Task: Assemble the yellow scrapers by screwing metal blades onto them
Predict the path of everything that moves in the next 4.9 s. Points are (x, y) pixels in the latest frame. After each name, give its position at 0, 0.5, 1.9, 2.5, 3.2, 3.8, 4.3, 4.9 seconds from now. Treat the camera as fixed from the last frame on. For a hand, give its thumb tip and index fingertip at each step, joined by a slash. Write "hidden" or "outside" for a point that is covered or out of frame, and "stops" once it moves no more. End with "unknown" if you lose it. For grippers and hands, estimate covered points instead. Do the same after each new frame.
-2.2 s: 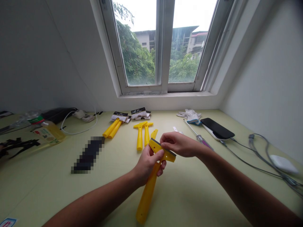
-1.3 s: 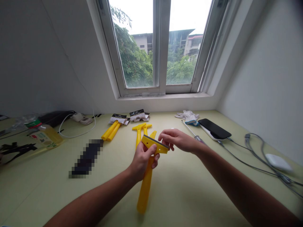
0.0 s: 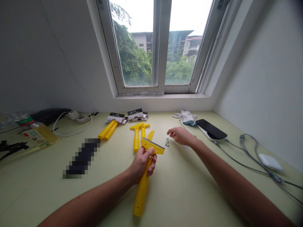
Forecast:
yellow scraper with metal blade: (146, 173) (146, 170) (147, 163) (146, 163) (147, 154) (148, 159) (144, 168) (145, 163)
left hand: (154, 147)/(153, 154) (154, 146)/(153, 153) (152, 140)/(152, 139) (158, 147)/(164, 144) (157, 145)/(162, 144) (159, 142)/(156, 140) (163, 149)/(164, 145) (153, 143)/(152, 145)
right hand: (171, 136)/(167, 137) (171, 137)/(170, 139) (157, 146)/(157, 143) (159, 144)/(158, 143) (161, 130)/(159, 139) (167, 131)/(165, 131) (166, 140)/(165, 141) (175, 137)/(172, 138)

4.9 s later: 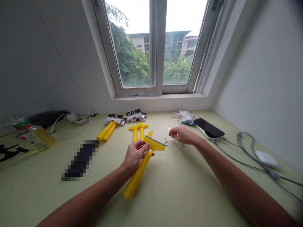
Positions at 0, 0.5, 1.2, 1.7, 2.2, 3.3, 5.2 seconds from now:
yellow scraper with metal blade: (143, 164) (145, 169) stops
purple-handled screwdriver: (186, 128) (186, 128) (186, 128) (186, 128) (186, 128) (191, 120) hidden
left hand: (151, 144)/(150, 145) (151, 148)/(152, 150) (152, 150)/(152, 151) (152, 150)/(152, 150) (153, 151)/(153, 152) (150, 148)/(152, 148) (152, 149)/(154, 150)
right hand: (173, 137)/(170, 138) (169, 142)/(168, 143) (153, 149)/(151, 151) (153, 149)/(152, 151) (151, 148)/(154, 145) (190, 122)/(186, 117) unknown

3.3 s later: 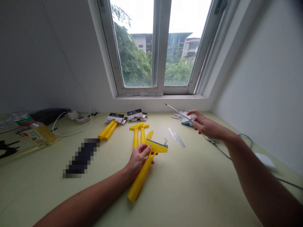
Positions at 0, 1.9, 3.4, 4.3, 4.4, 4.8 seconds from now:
yellow scraper with metal blade: (146, 167) (146, 167) (145, 166) (146, 171) (144, 167) (143, 161)
purple-handled screwdriver: (192, 120) hidden (169, 134) (175, 137) (174, 139) (179, 133)
left hand: (151, 146)/(153, 147) (153, 148)/(154, 148) (151, 145)/(150, 148) (151, 147)/(150, 150) (149, 145)/(148, 148) (147, 141)/(146, 143)

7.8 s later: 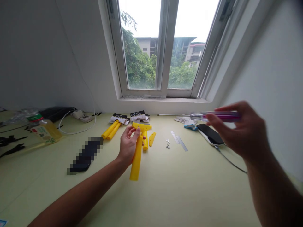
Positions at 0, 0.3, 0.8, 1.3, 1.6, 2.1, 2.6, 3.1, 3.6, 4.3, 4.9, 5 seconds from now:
yellow scraper with metal blade: (138, 150) (142, 155) (146, 161) (148, 164) (151, 165) (150, 174) (150, 174) (151, 172) stops
purple-handled screwdriver: (199, 116) (193, 129) (191, 137) stops
left hand: (141, 130)/(138, 128) (149, 136)/(146, 131) (155, 145)/(147, 138) (158, 148)/(149, 150) (159, 151)/(152, 149) (160, 150)/(157, 150) (160, 151)/(156, 152) (159, 150)/(157, 150) (161, 152)/(159, 153) (159, 149)/(158, 148) (160, 150)/(160, 150) (161, 151)/(161, 150)
right hand: (207, 119)/(214, 113) (194, 132)/(196, 130) (177, 138)/(176, 139) (169, 140)/(169, 143) (166, 137)/(165, 139) (159, 149)/(159, 152) (158, 150)/(159, 152) (160, 145)/(159, 147) (158, 148)/(155, 140) (158, 148)/(158, 145) (161, 143)/(162, 146) (161, 145)/(162, 148)

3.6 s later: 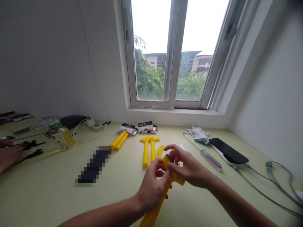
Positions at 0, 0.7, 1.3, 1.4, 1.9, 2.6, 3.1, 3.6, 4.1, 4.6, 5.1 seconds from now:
yellow scraper with metal blade: (163, 191) (162, 190) (162, 189) (162, 190) (156, 172) (152, 173) (153, 178) (153, 177) (156, 184) (155, 187) (154, 186)
left hand: (172, 168)/(169, 169) (170, 165)/(167, 164) (171, 166)/(170, 165) (172, 168)/(172, 166) (164, 154)/(164, 153) (162, 153)/(163, 155) (168, 164)/(166, 162) (164, 158)/(165, 158) (166, 162)/(167, 161) (169, 165)/(167, 175) (168, 165)/(167, 175)
right hand: (168, 164)/(165, 154) (169, 164)/(168, 159) (171, 158)/(172, 161) (171, 160)/(172, 163) (185, 149)/(183, 149) (182, 163)/(179, 165) (182, 163)/(180, 165) (185, 163)/(182, 163) (180, 163)/(175, 164) (175, 163)/(173, 164) (174, 163)/(173, 169)

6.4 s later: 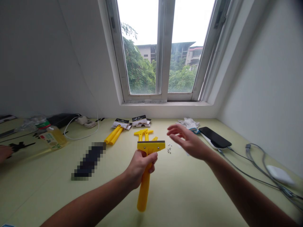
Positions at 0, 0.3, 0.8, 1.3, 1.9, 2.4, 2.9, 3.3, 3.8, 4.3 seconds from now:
yellow scraper with metal blade: (146, 172) (145, 171) (147, 169) (146, 168) (146, 173) (146, 174) (144, 173) (139, 161) stops
purple-handled screwdriver: hidden (192, 140) (198, 109) (220, 116) (204, 143) (196, 144) (197, 144) (182, 135) (184, 134) (182, 142)
left hand: (159, 154)/(156, 155) (156, 151)/(154, 150) (156, 150)/(155, 149) (155, 150)/(154, 149) (156, 152)/(155, 152) (156, 153)/(155, 152) (156, 152)/(152, 153) (148, 142)/(145, 144) stops
right hand: (173, 135)/(170, 131) (194, 144)/(195, 142) (202, 115)/(212, 107) (230, 109)/(233, 104) (205, 148)/(224, 133) (201, 148)/(214, 132) (201, 143)/(210, 130) (198, 139)/(197, 122) (199, 134)/(198, 121) (198, 141)/(195, 132)

